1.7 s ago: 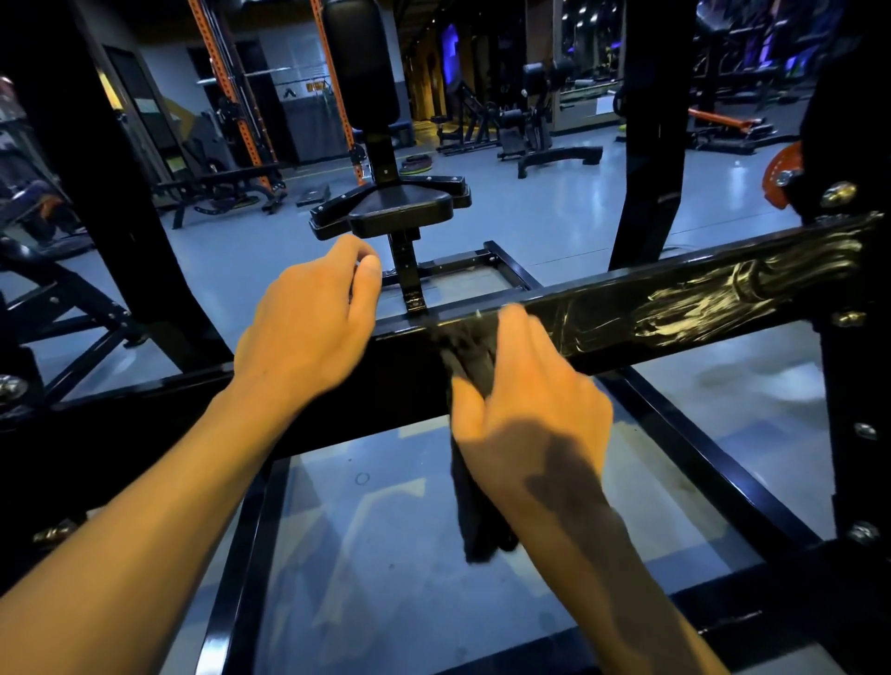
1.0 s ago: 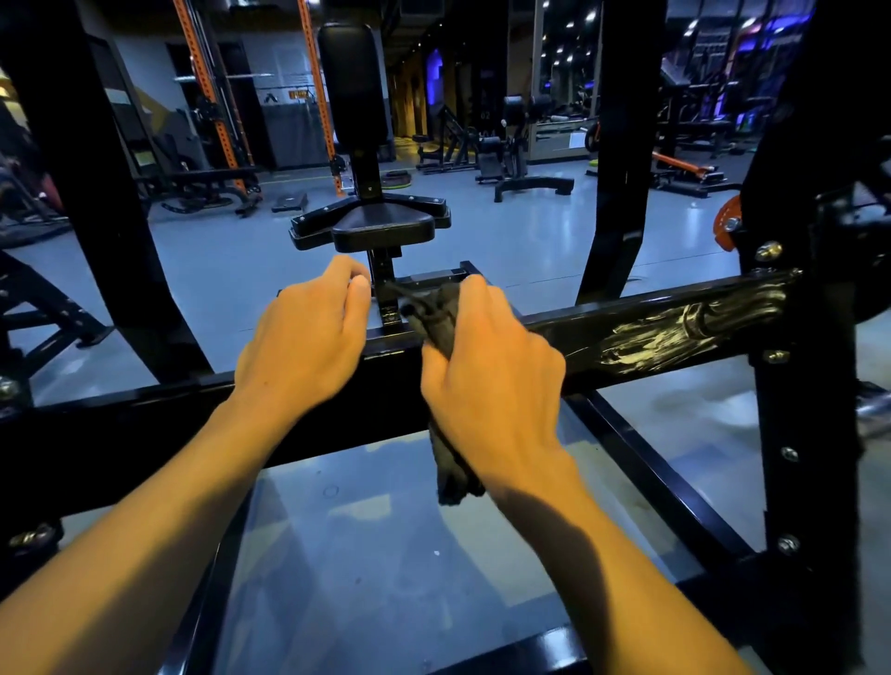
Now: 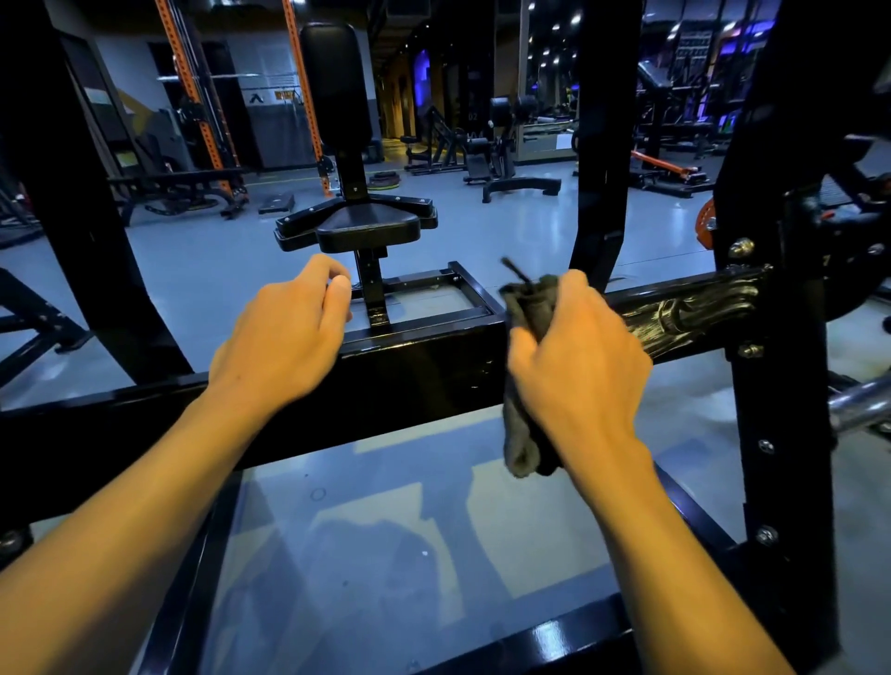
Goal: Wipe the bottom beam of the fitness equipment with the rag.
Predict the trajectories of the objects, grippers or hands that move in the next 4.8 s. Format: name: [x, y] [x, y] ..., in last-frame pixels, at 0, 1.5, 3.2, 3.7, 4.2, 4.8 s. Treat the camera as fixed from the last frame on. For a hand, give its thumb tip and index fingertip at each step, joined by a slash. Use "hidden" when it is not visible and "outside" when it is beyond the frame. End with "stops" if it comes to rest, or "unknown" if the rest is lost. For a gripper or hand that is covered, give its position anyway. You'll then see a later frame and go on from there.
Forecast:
dark gray rag with yellow lining: [529, 373] [528, 402] [576, 340] [482, 324] [350, 382] [508, 377]
left hand: [338, 278]/[349, 293] [344, 278]/[355, 286] [356, 299]/[359, 322] [340, 262]/[356, 299] [250, 221]/[320, 279] [343, 279]/[360, 329]
right hand: [523, 311]/[552, 306] [526, 378]/[536, 363] [567, 301]/[585, 283] [475, 297]/[490, 272] [343, 369]/[353, 339] [511, 329]/[518, 331]

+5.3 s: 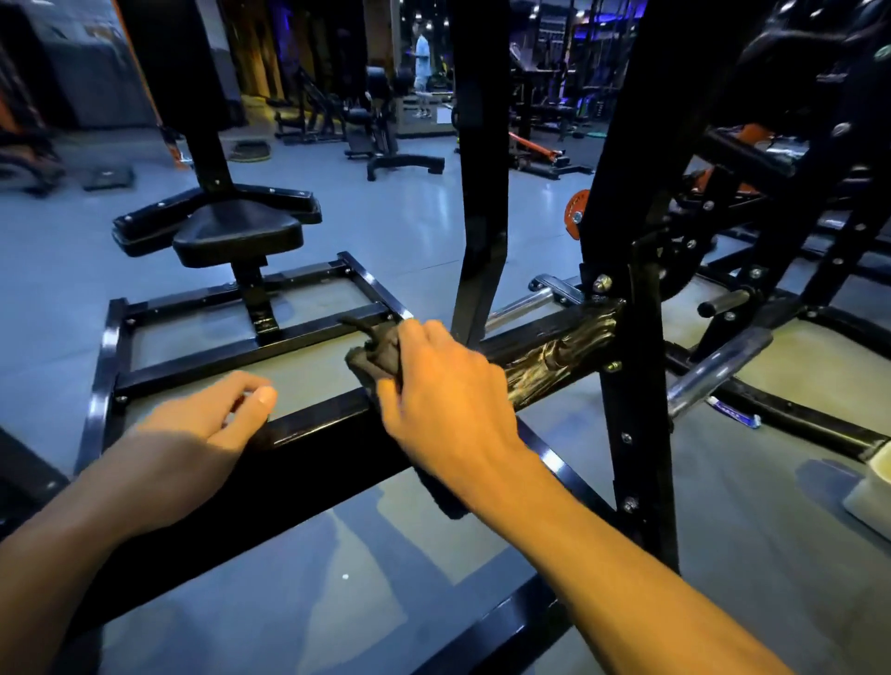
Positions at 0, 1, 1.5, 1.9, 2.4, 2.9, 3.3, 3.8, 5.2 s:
dark gray rag with yellow lining: [404, 404] [503, 350] [533, 352] [575, 341] [505, 481] [515, 461] [508, 472] [521, 458] [522, 407]
left hand: [273, 376]/[281, 389] [295, 355]/[294, 388] [330, 344]/[309, 379] [418, 367]/[398, 351] [456, 468]/[406, 370] [438, 483]/[401, 371] [440, 479]/[400, 374] [440, 478]/[400, 371] [445, 461]/[395, 367]
right hand: [378, 365]/[399, 348] [466, 316]/[472, 316] [498, 312]/[511, 310] [552, 305]/[568, 298] [485, 453]/[493, 423] [493, 429]/[506, 414] [489, 438]/[501, 419] [497, 428]/[509, 415] [506, 374]/[520, 367]

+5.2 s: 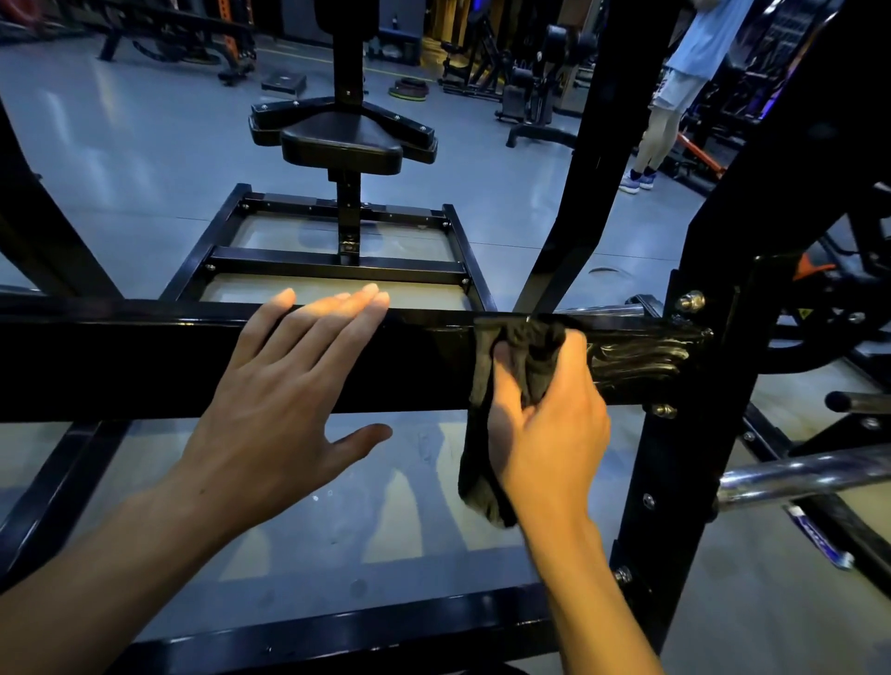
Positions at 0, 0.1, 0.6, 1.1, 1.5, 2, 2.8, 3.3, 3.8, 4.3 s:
dark gray rag with yellow lining: [504, 404] [503, 410] [506, 438] [508, 467] [520, 424] [525, 440] [553, 394] [555, 400] [561, 407] [565, 421]
right hand: [500, 357]/[523, 355] [500, 364]/[522, 359] [506, 392]/[523, 385] [513, 418]/[523, 413] [524, 381]/[536, 378] [531, 394]/[542, 391] [561, 326]/[572, 332] [569, 336]/[577, 337] [573, 350]/[583, 351] [574, 362]/[582, 362]

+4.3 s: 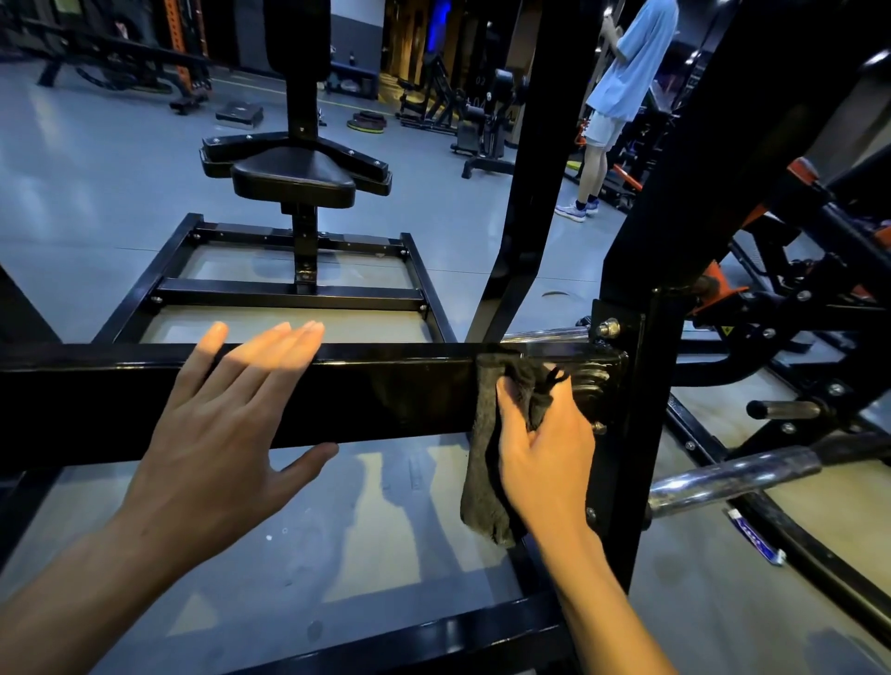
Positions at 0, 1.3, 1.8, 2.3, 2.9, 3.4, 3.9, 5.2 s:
dark gray rag with yellow lining: [498, 443] [519, 452] [528, 441] [528, 461] [481, 354] [525, 365] [361, 373] [603, 460]
left hand: [331, 441]/[311, 331] [337, 439]/[312, 329] [336, 439]/[311, 329] [335, 437]/[309, 328] [336, 437]/[306, 321] [307, 424]/[289, 301] [273, 349]/[263, 270] [468, 394]/[463, 335]
right hand: [504, 387]/[511, 386] [519, 398]/[529, 395] [531, 387]/[538, 388] [534, 412]/[540, 408] [490, 311]/[506, 304] [535, 324]/[549, 317] [368, 307]/[379, 315] [618, 428]/[641, 415]

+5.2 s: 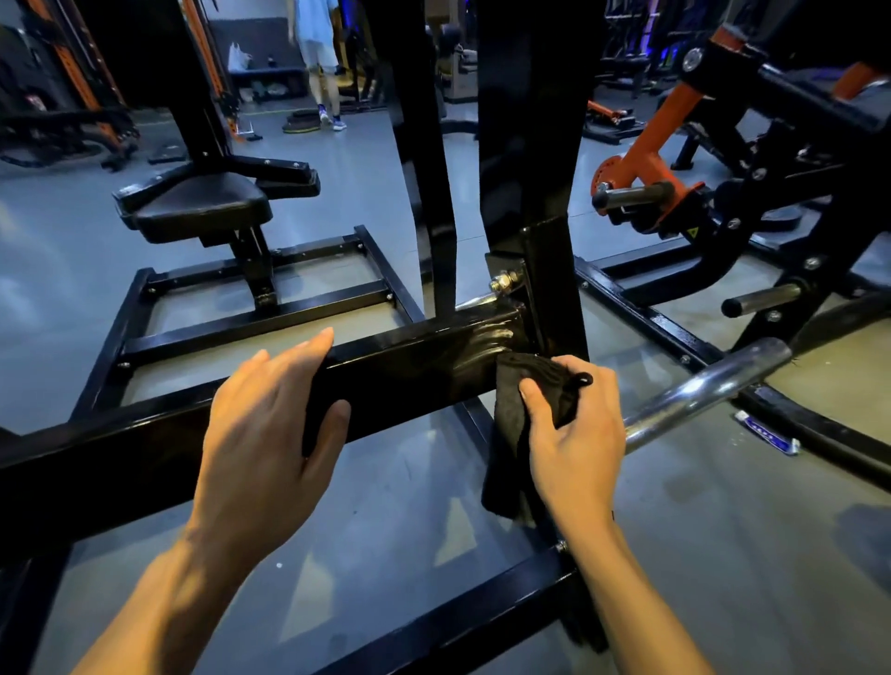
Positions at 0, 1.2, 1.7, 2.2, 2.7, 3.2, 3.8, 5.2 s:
dark gray rag with yellow lining: [522, 425] [465, 445] [513, 436] [507, 415] [491, 369] [475, 381] [453, 307] [296, 434]
left hand: [339, 403]/[323, 341] [324, 407]/[312, 335] [329, 404]/[315, 337] [331, 405]/[318, 338] [334, 406]/[319, 337] [344, 420]/[317, 334] [333, 426]/[285, 316] [69, 401]/[102, 369]
right hand: [530, 386]/[551, 366] [465, 400]/[476, 373] [526, 381]/[546, 378] [519, 355]/[539, 357] [510, 307]/[528, 307] [481, 321]/[499, 310] [434, 266]/[439, 244] [286, 338]/[264, 339]

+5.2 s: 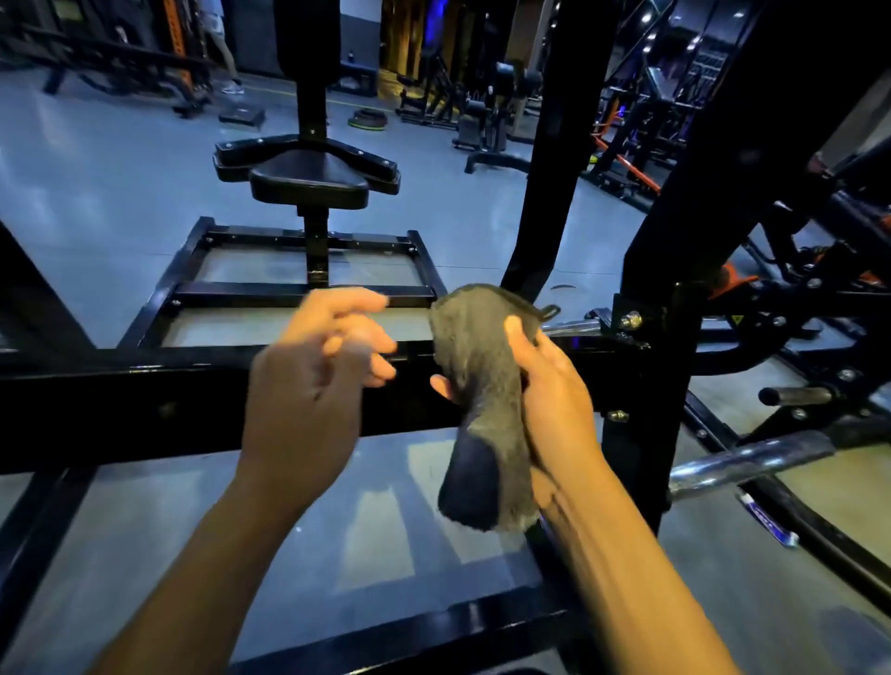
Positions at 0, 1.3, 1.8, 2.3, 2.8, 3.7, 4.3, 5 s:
dark gray rag with yellow lining: [487, 404] [499, 523] [502, 515] [503, 505] [521, 522] [502, 547] [526, 591] [649, 415]
left hand: [354, 328]/[375, 309] [490, 495]/[492, 479] [463, 494]/[495, 495] [476, 482]/[508, 477] [432, 460]/[450, 478] [489, 466]/[497, 490] [517, 461]/[528, 499] [509, 420]/[540, 451]
right hand: [503, 323]/[476, 319] [570, 421]/[537, 420] [561, 488]/[565, 460] [513, 540]/[499, 489] [654, 526]/[604, 507] [560, 523]/[555, 493] [570, 572]/[514, 532] [644, 398]/[641, 409]

